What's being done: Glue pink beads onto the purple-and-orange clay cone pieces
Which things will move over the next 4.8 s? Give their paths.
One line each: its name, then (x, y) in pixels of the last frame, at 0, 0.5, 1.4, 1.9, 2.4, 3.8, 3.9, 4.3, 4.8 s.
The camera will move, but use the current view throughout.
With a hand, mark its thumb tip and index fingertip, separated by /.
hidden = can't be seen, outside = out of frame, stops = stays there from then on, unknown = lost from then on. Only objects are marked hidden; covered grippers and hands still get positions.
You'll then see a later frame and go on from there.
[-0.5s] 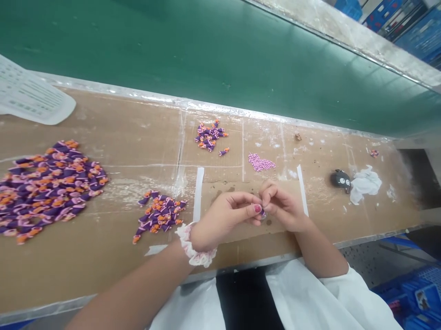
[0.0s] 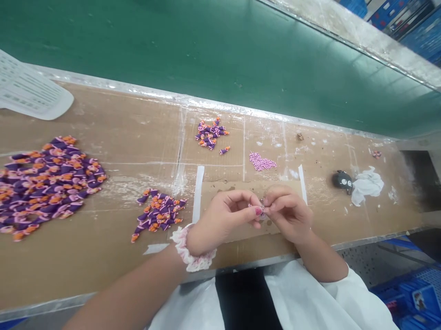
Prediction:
purple-and-orange clay cone: (263, 211) (264, 213) (263, 213) (258, 202) (248, 191) (266, 218) (266, 218) (260, 211) (204, 139)
thin glue applicator stick: hidden hidden hidden (268, 208) (259, 208) hidden hidden (274, 200) (267, 206)
left hand: (266, 210)/(260, 214) (267, 210)/(261, 213) (264, 213)/(261, 221) (263, 202)/(260, 202) (254, 192)/(250, 189) (273, 218)/(265, 221) (273, 219)/(264, 221) (265, 212)/(262, 215) (206, 134)/(200, 130)
right hand: (266, 212)/(270, 216) (268, 214)/(271, 222) (266, 216)/(278, 231) (272, 214)/(282, 225) (267, 215)/(264, 222) (273, 223)/(279, 239) (274, 224)/(280, 240) (281, 204)/(290, 209) (270, 210)/(276, 213)

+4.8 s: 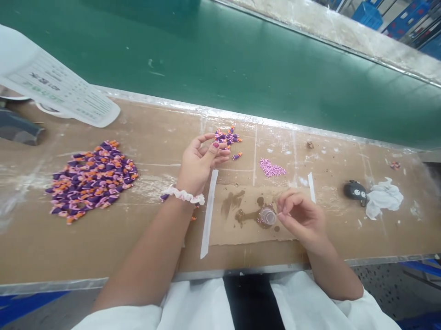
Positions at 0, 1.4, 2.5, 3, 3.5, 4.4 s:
purple-and-orange clay cone: hidden (186, 166) hidden hidden hidden (266, 208)
left hand: (222, 141)/(217, 137) (189, 167)/(184, 162) unknown
right hand: (278, 214)/(284, 217) (283, 181)/(278, 180) unknown

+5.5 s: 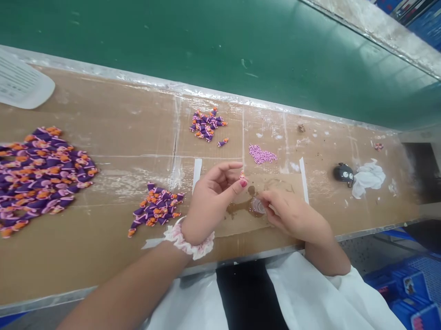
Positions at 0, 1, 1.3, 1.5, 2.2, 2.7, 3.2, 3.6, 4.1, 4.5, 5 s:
purple-and-orange clay cone: (243, 179) (260, 202) (262, 204) (260, 202) hidden hidden hidden hidden hidden hidden hidden
purple-and-orange clay cone: hidden hidden hidden hidden hidden hidden hidden (245, 192) (257, 200) (248, 190) (246, 193)
thin glue applicator stick: (258, 197) (267, 204) (268, 208) (269, 204) (273, 192) (271, 193) (271, 193) hidden hidden hidden hidden
left hand: (250, 180)/(244, 168) (265, 200)/(255, 199) (268, 204)/(254, 201) (269, 203)/(253, 202) (219, 152)/(211, 153) (160, 173)/(147, 177) (153, 174)/(150, 184) (251, 190)/(248, 182) (266, 199)/(259, 202) (253, 183)/(248, 189) (253, 185)/(248, 189)
right hand: (267, 208)/(259, 208) (269, 207)/(272, 215) (268, 210)/(273, 221) (268, 210)/(266, 220) (278, 196)/(278, 200) (277, 198)/(278, 203) (275, 199)/(276, 202) (260, 204)/(259, 190) (258, 207)/(255, 208) (276, 164)/(271, 163) (275, 163)/(272, 165)

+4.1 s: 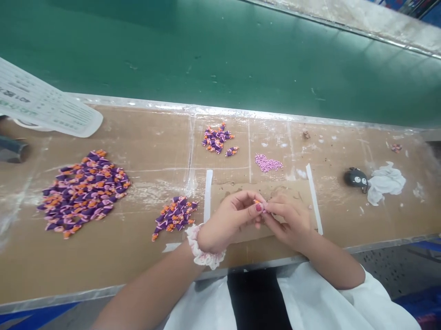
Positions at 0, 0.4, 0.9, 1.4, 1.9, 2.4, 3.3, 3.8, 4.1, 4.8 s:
purple-and-orange clay cone: (263, 207) (253, 198) (252, 200) (266, 207) (266, 211) (265, 212) (267, 212) (265, 206) (249, 188) (267, 207)
thin glue applicator stick: hidden hidden hidden hidden hidden hidden hidden (275, 207) (266, 204) (273, 213)
left hand: (270, 206)/(265, 209) (257, 191)/(254, 196) (257, 193)/(254, 196) (275, 206)/(270, 210) (274, 210)/(268, 213) (272, 208)/(268, 213) (266, 211)/(268, 218) (263, 203)/(268, 204) (258, 190)/(251, 181) (273, 206)/(268, 211)
right hand: (264, 214)/(260, 215) (282, 171)/(278, 170) (282, 170)/(279, 172) (272, 202)/(270, 205) (273, 210)/(266, 210) (272, 212)/(263, 207) (271, 215)/(277, 221) (278, 214)/(283, 218) (274, 215)/(271, 222) (276, 214)/(284, 226)

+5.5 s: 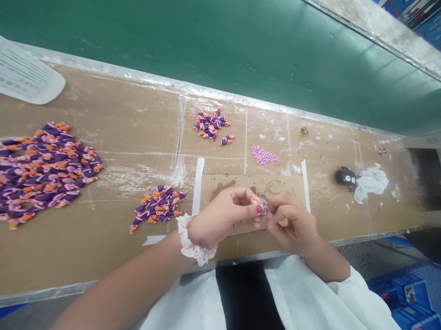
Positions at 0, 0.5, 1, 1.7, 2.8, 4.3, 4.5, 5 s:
purple-and-orange clay cone: (261, 205) (259, 208) (219, 137) hidden hidden hidden hidden hidden
purple-and-orange clay cone: hidden hidden hidden (179, 198) (258, 190) (259, 199) (261, 200) (263, 207)
thin glue applicator stick: (267, 213) (263, 216) (266, 199) (267, 200) hidden hidden hidden hidden
left hand: (271, 209)/(258, 211) (268, 212)/(255, 213) (221, 139)/(218, 139) (182, 200)/(178, 204) (263, 194)/(256, 196) (264, 196)/(257, 204) (262, 197)/(259, 206) (265, 206)/(260, 212)
right hand: (270, 213)/(276, 230) (267, 217)/(267, 233) (270, 206)/(269, 209) (272, 208)/(270, 213) (281, 171)/(274, 169) (265, 199)/(272, 200) (265, 199)/(273, 200) (265, 208)/(274, 207)

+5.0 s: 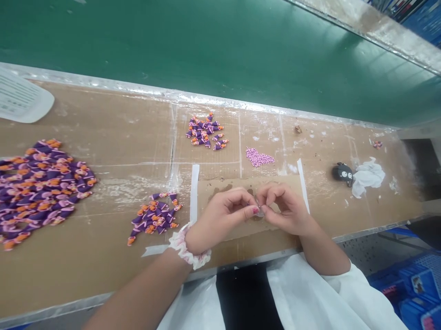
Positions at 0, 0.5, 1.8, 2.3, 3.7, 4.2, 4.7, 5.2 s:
purple-and-orange clay cone: (259, 210) (260, 209) (256, 203) (258, 209) (201, 135) hidden hidden hidden
purple-and-orange clay cone: hidden hidden hidden hidden hidden hidden (173, 189) (261, 194)
thin glue applicator stick: hidden hidden (265, 209) (264, 213) (280, 189) (282, 188) hidden hidden
left hand: (261, 208)/(257, 215) (259, 208)/(257, 216) (261, 201)/(255, 200) (264, 207)/(256, 208) (212, 140)/(211, 138) (172, 198)/(161, 202) (171, 195)/(167, 208) (261, 195)/(262, 203)
right hand: (262, 210)/(270, 209) (263, 210)/(269, 209) (267, 209)/(277, 221) (264, 214)/(274, 229) (284, 191)/(284, 200) (285, 190)/(284, 198) (293, 180)/(292, 181) (295, 180)/(292, 182)

